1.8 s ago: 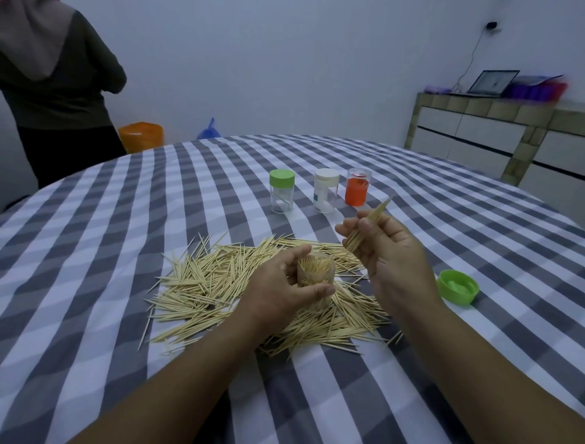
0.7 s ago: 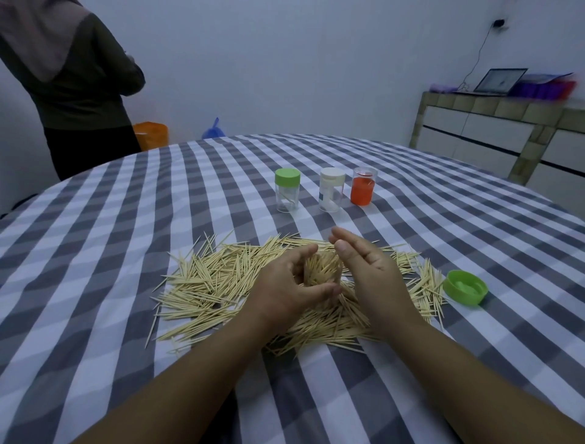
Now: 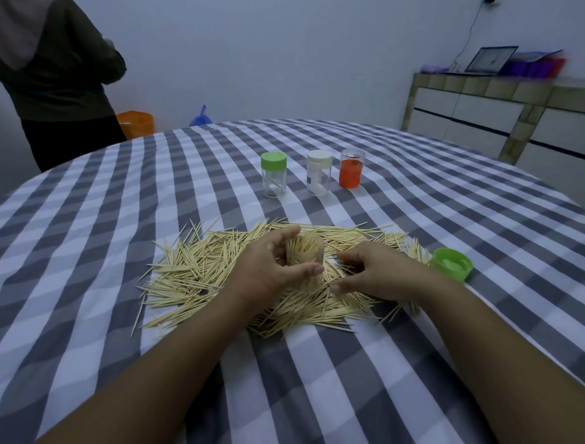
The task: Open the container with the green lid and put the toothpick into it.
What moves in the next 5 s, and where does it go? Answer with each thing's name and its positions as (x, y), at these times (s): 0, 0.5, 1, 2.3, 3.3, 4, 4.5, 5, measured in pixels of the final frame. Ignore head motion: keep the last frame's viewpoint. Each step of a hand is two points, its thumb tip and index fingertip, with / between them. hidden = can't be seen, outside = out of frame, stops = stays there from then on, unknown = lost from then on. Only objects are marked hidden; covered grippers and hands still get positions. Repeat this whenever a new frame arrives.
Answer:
small bunch of toothpicks: hidden (337, 268) (345, 239) (312, 243) hidden hidden hidden hidden
small bunch of toothpicks: hidden hidden hidden hidden hidden hidden (337, 275) (353, 238)
left hand: (326, 275)/(302, 227) (319, 271)/(297, 225) (324, 273)/(301, 226) (327, 276)/(305, 228) (338, 275)/(307, 227) (318, 271)/(296, 224) stops
right hand: (327, 291)/(332, 260) (343, 266)/(343, 266) (341, 235)/(334, 247) (327, 220)/(310, 224) (314, 225)/(303, 197) (336, 264)/(324, 246) (336, 272)/(334, 274) (356, 235)/(349, 247)

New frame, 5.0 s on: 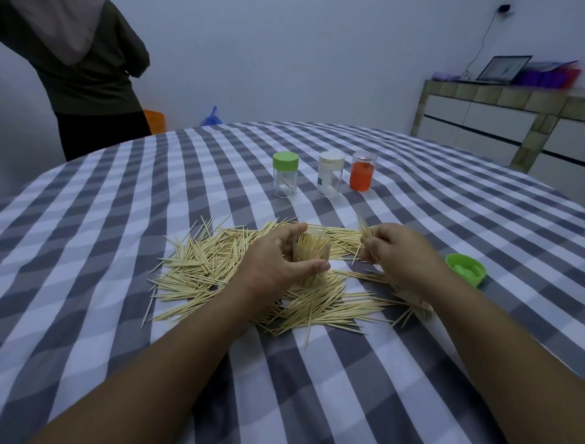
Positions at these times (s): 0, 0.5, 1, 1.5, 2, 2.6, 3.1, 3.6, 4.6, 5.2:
clear open toothpick container: (312, 255) (321, 260) (323, 258) (321, 259) (321, 259) (318, 257) (301, 249) (300, 249) (313, 255) (321, 260)
small bunch of toothpicks: (365, 240) (394, 204) (343, 222) (324, 247) hidden hidden hidden hidden hidden hidden
small bunch of toothpicks: hidden hidden hidden hidden hidden hidden (317, 293) (319, 292) (360, 221) (345, 226)
left hand: (331, 270)/(308, 223) (340, 275)/(316, 225) (338, 277)/(319, 226) (339, 276)/(317, 225) (338, 277)/(316, 226) (334, 274)/(313, 226) (320, 261)/(296, 220) (317, 259)/(294, 218) (330, 270)/(308, 224) (340, 275)/(321, 226)
right hand: (367, 236)/(360, 249) (393, 195)/(384, 193) (340, 218)/(328, 220) (342, 215)/(343, 199) (342, 222)/(327, 219) (334, 227)/(321, 228) (324, 296)/(308, 261) (319, 287)/(314, 278) (355, 224)/(345, 226) (337, 224)/(322, 222)

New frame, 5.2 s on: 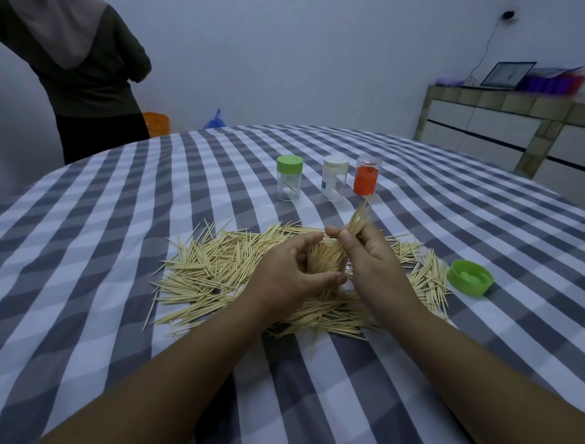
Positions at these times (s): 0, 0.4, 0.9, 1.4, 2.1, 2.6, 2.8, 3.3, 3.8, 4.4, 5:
clear open toothpick container: (325, 265) (326, 263) (323, 263) (312, 258) (314, 259) (314, 259) (313, 259) (317, 261) (327, 265) (324, 264) (306, 254)
small bunch of toothpicks: (350, 231) (333, 249) hidden hidden hidden hidden hidden hidden hidden hidden hidden
small bunch of toothpicks: hidden hidden hidden hidden (356, 275) (354, 276) (352, 276) (374, 228) (364, 215) (327, 253) hidden
left hand: (344, 281)/(325, 230) (343, 282)/(323, 230) (342, 279)/(323, 231) (329, 271)/(309, 226) (335, 273)/(311, 226) (332, 272)/(310, 227) (335, 275)/(311, 227) (334, 275)/(313, 228) (347, 284)/(324, 232) (345, 281)/(321, 232) (324, 266)/(301, 224)
right hand: (342, 229)/(327, 227) (352, 218)/(353, 197) (333, 239)/(321, 230) (368, 264)/(345, 242) (361, 261)/(353, 256) (365, 274)/(353, 276) (370, 271)/(360, 272) (368, 227)/(359, 229) (356, 216)/(344, 216) (343, 233)/(324, 233) (317, 303)/(304, 284)

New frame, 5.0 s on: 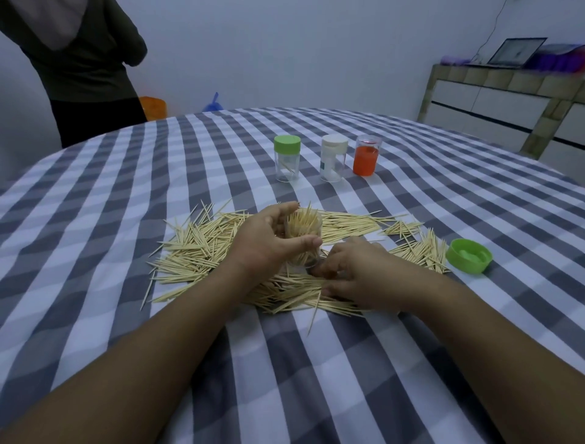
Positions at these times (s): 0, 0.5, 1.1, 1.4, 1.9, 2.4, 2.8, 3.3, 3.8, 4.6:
clear open toothpick container: (303, 233) (304, 234) (323, 244) (325, 244) (324, 243) (324, 244) (323, 243) (324, 244) (322, 244) (315, 242)
small bunch of toothpicks: (322, 282) (344, 241) (384, 182) (354, 199) (326, 230) hidden hidden hidden hidden hidden
small bunch of toothpicks: hidden hidden hidden hidden hidden hidden hidden hidden (372, 264) (355, 264)
left hand: (321, 244)/(298, 203) (321, 244)/(300, 203) (344, 260)/(320, 211) (345, 262)/(319, 213) (343, 263)/(325, 214) (345, 260)/(322, 211) (342, 259)/(326, 213) (344, 262)/(323, 211) (340, 259)/(321, 210) (335, 254)/(314, 207)
right hand: (315, 282)/(302, 264) (344, 246)/(340, 253) (380, 177)/(370, 175) (348, 199)/(337, 199) (339, 203)/(328, 190) (332, 213)/(323, 208) (319, 218)/(316, 201) (350, 215)/(339, 216) (388, 283)/(368, 261) (373, 258)/(364, 261)

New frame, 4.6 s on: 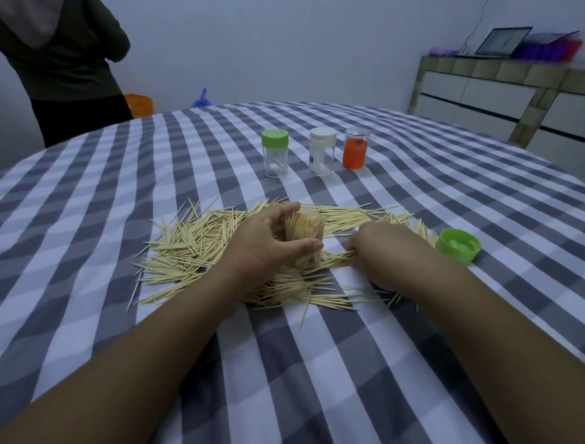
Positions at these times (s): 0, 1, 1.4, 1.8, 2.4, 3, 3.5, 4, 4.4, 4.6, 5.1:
small bunch of toothpicks: (346, 257) (360, 201) (364, 189) (371, 182) (328, 213) (313, 226) hidden hidden hidden hidden hidden
left hand: (324, 248)/(303, 202) (325, 251)/(304, 204) (334, 254)/(311, 206) (334, 253)/(310, 206) (333, 254)/(312, 207) (332, 254)/(310, 205) (334, 255)/(310, 206) (332, 256)/(307, 208) (335, 255)/(310, 207) (329, 253)/(310, 206) (329, 253)/(314, 209)
right hand: (363, 251)/(355, 254) (351, 197)/(343, 204) (359, 180)/(351, 182) (368, 172)/(359, 169) (321, 207)/(311, 212) (323, 203)/(317, 190) (324, 212)/(322, 198) (331, 214)/(326, 209) (330, 211)/(317, 211) (327, 205)/(317, 198) (325, 204)/(300, 208)

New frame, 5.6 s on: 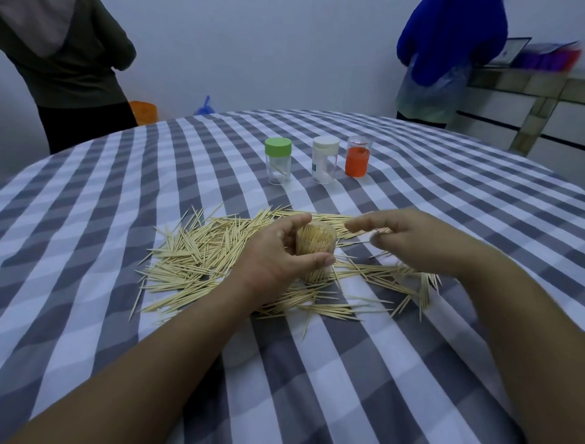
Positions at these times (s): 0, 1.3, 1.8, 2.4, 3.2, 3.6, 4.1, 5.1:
small bunch of toothpicks: hidden hidden (384, 271) (364, 269) (358, 265) (357, 263) (366, 209) (322, 231)
right hand: (367, 238)/(337, 226) (383, 256)/(371, 246) (399, 262)/(375, 259) (373, 273)/(368, 267) (368, 269)/(368, 266) (385, 263)/(381, 265) (361, 197)/(353, 199) (332, 210)/(313, 203)

